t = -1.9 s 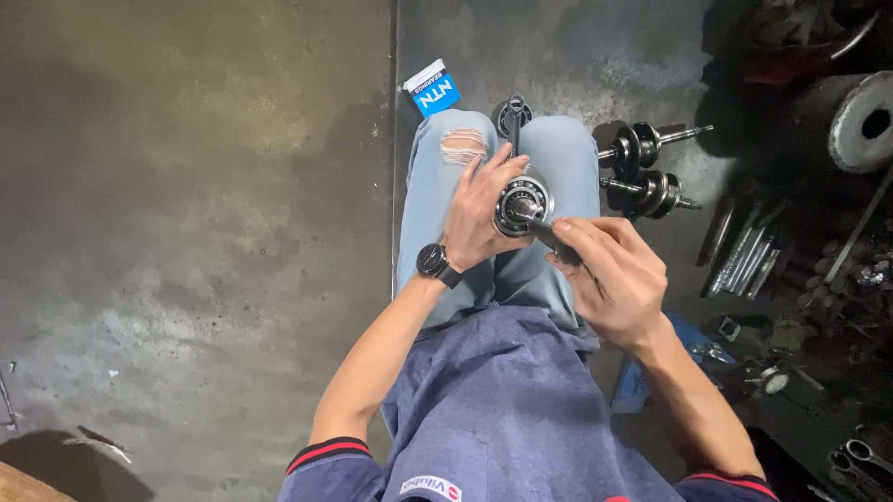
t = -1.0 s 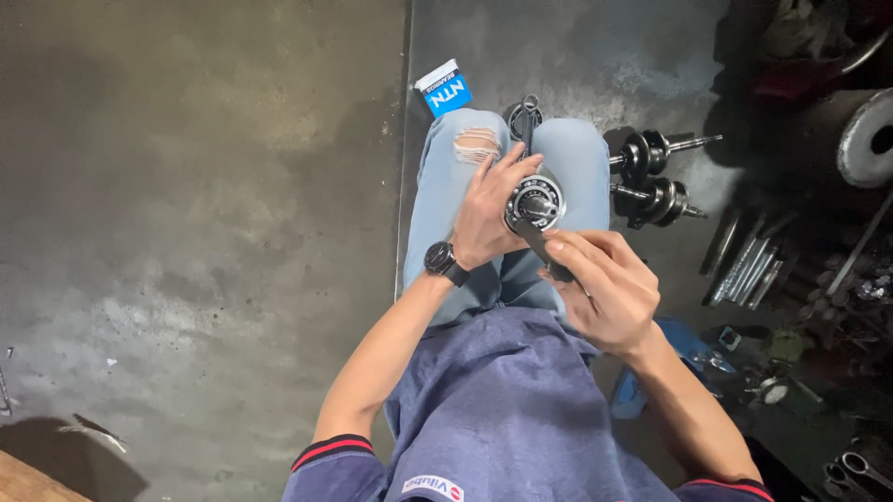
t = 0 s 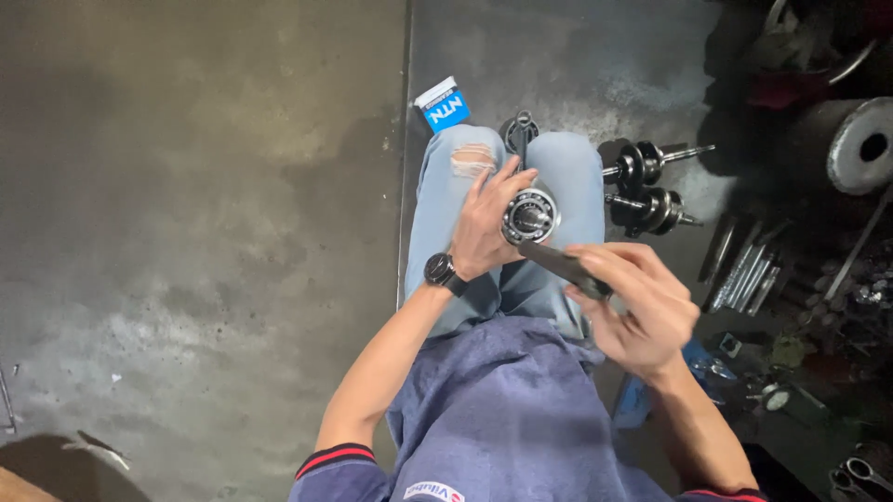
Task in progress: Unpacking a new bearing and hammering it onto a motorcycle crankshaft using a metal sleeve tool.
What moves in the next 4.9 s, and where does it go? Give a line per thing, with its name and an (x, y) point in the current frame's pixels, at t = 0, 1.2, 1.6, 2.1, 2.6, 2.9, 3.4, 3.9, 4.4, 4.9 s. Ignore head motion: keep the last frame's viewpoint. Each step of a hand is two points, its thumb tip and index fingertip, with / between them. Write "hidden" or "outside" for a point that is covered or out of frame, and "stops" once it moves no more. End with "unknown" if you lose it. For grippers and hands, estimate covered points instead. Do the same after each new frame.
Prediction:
crankshaft with connecting rod and ball bearing: (530, 216) (536, 228) (533, 227) (532, 226) (535, 226) (529, 217) (531, 213) (534, 226) (547, 229) (540, 229)
steel punch with a flared head: (562, 268) (642, 252) (598, 257) (597, 257) (591, 291) (538, 273) (525, 262) (773, 279) (668, 262) (591, 248)
left hand: (551, 238)/(532, 183) (561, 256)/(541, 194) (562, 244)/(545, 195) (556, 242)/(545, 194) (558, 260)/(540, 188) (550, 244)/(533, 191) (552, 249)/(535, 189) (546, 254)/(534, 193) (561, 267)/(537, 190) (565, 279)/(534, 218)
right hand: (566, 281)/(576, 258) (636, 261)/(661, 242) (591, 252)/(590, 232) (601, 253)/(595, 239) (591, 299)/(594, 275) (532, 271)/(528, 253) (523, 269)/(518, 246) (817, 269)/(824, 225) (663, 252)/(663, 233) (572, 250)/(570, 215)

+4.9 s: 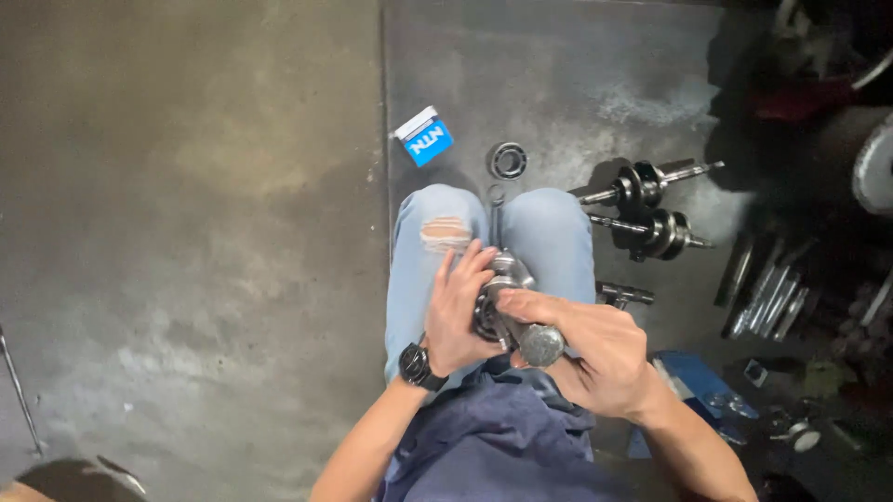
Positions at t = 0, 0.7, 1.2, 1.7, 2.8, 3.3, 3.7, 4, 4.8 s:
steel punch with a flared head: (527, 335) (496, 340) (502, 342) (654, 309) (404, 333) (492, 285) (493, 288) (475, 298) (473, 303)
T-shaped steel hammer: (622, 294) (622, 294) (622, 294) (622, 294) (621, 297) (701, 313) (559, 456) (521, 457) (514, 454)
left hand: (531, 337)/(494, 271) (521, 346)/(490, 269) (527, 341)/(492, 270) (525, 327)/(487, 263) (446, 350)/(436, 317) (495, 307)/(504, 273) (483, 304)/(505, 278) (468, 305)/(500, 279) (467, 305)/(505, 289)
right hand: (507, 337)/(503, 296) (484, 345)/(481, 316) (482, 350)/(486, 321) (705, 303)/(667, 287) (605, 329)/(623, 325) (689, 332)/(689, 336) (588, 424)/(602, 372) (577, 415)/(571, 361) (575, 426)/(566, 375)

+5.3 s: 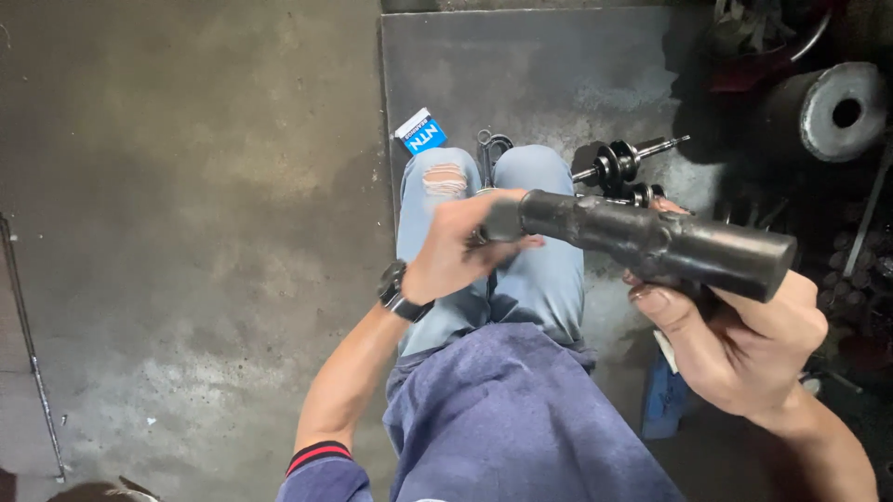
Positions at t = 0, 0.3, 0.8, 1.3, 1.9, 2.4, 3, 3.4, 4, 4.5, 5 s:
steel punch with a flared head: (498, 222) (510, 224) (509, 231) (508, 231) (451, 224) (464, 240) (467, 244) (463, 245) (516, 213) (522, 221) (508, 229)
T-shaped steel hammer: (653, 245) (652, 246) (563, 250) (573, 247) (651, 216) (525, 256) (497, 253) (509, 279) (645, 215) (614, 228) (564, 236)
left hand: (535, 241)/(532, 215) (538, 237)/(545, 213) (520, 241)/(540, 216) (518, 243)/(539, 218) (475, 242)/(476, 212) (480, 242)/(492, 215) (485, 243)/(494, 217) (477, 251)/(487, 220) (542, 223)/(540, 209) (534, 233)/(545, 212) (527, 235)/(539, 217)
right hand: (641, 293)/(665, 258) (651, 288)/(674, 246) (604, 280)/(596, 227) (611, 279)/(612, 230) (646, 261)/(669, 216) (565, 276)/(548, 228) (551, 289)/(528, 240) (557, 300)/(535, 254) (649, 255)/(667, 225) (627, 268)/(639, 228) (606, 275)/(605, 223)

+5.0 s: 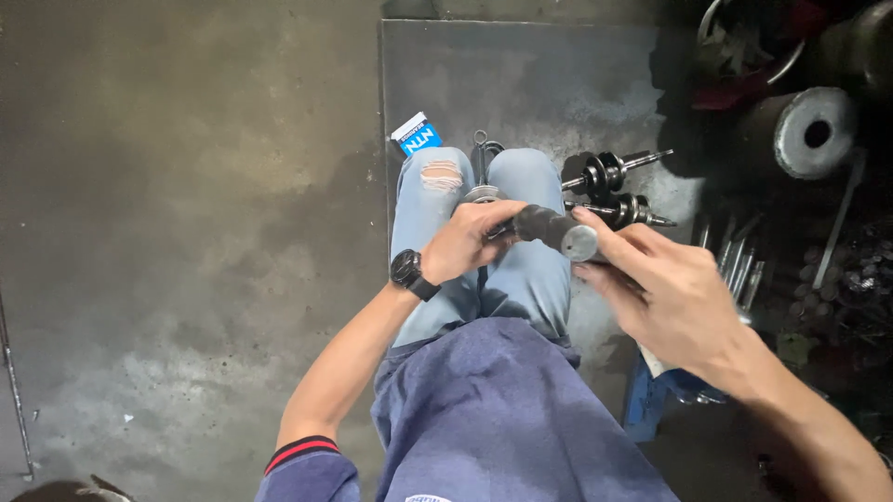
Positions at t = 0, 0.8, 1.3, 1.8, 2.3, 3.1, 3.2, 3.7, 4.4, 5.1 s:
steel punch with a flared head: (502, 229) (461, 219) (473, 225) (469, 225) (458, 213) (514, 218) (511, 220) (499, 223) (479, 222) (483, 221)
T-shaped steel hammer: (557, 233) (623, 221) (527, 239) (533, 246) (626, 232) (623, 225) (614, 231) (583, 250) (561, 241) (854, 124)
left hand: (519, 235)/(532, 218) (476, 233)/(483, 206) (465, 237)/(487, 208) (473, 232)/(482, 219) (499, 220)/(495, 188) (529, 230)/(532, 213) (527, 233)/(531, 211) (523, 234)/(527, 209) (464, 236)/(488, 211) (487, 234)/(483, 218)
right hand: (595, 271)/(596, 221) (624, 260)/(641, 222) (552, 270)/(551, 224) (556, 280)/(556, 230) (625, 271)/(645, 231) (628, 264)/(639, 226) (630, 271)/(637, 242) (613, 291)/(613, 253) (577, 275)/(580, 232) (872, 285)/(814, 227)

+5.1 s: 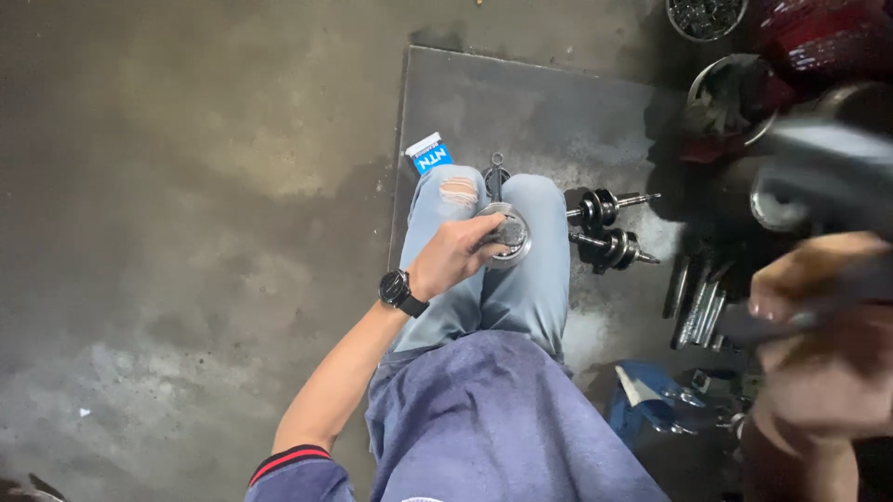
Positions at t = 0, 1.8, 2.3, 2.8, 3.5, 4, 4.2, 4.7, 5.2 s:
steel punch with a flared head: (504, 233) (531, 230) (515, 235) (488, 233) (499, 229) (464, 223) (497, 208) (528, 219) (529, 244)
T-shaped steel hammer: (834, 174) hidden (752, 237) (604, 240) (774, 170) (738, 231) (738, 218) (674, 239) (810, 255)
left hand: (506, 245)/(504, 231) (540, 245)/(544, 222) (539, 252)/(541, 227) (497, 245)/(505, 223) (503, 242)/(502, 225) (490, 228)/(490, 201) (527, 222)/(528, 200) (542, 234)/(542, 220) (528, 250)/(538, 232)
right hand: (847, 305)/(801, 255) (833, 342)/(814, 333) (727, 281)/(740, 241) (615, 280)/(616, 243) (804, 283)/(726, 279) (716, 283)/(706, 282) (722, 260)/(707, 255) (674, 277)/(664, 265) (827, 350)/(801, 273)

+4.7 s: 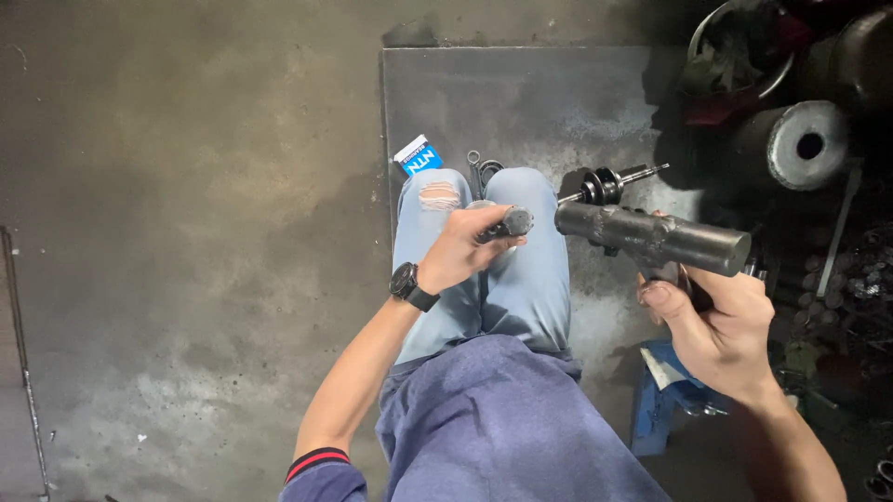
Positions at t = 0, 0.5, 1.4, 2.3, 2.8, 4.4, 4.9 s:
steel punch with a flared head: (507, 226) (514, 248) (439, 246) (469, 246) (472, 246) (517, 240) (505, 253)
T-shaped steel hammer: (652, 241) (803, 251) (693, 261) (507, 262) (536, 254) (828, 194) (676, 266)
left hand: (522, 240)/(521, 225) (515, 255)/(522, 235) (457, 257)/(463, 230) (486, 256)/(492, 231) (473, 260)/(484, 242) (528, 250)/(529, 231) (524, 261)/(519, 245)
right hand: (653, 285)/(646, 269) (827, 359)/(795, 271) (668, 295)/(660, 300) (544, 296)/(531, 252) (574, 295)/(585, 289) (839, 306)/(793, 293) (670, 315)/(682, 354)

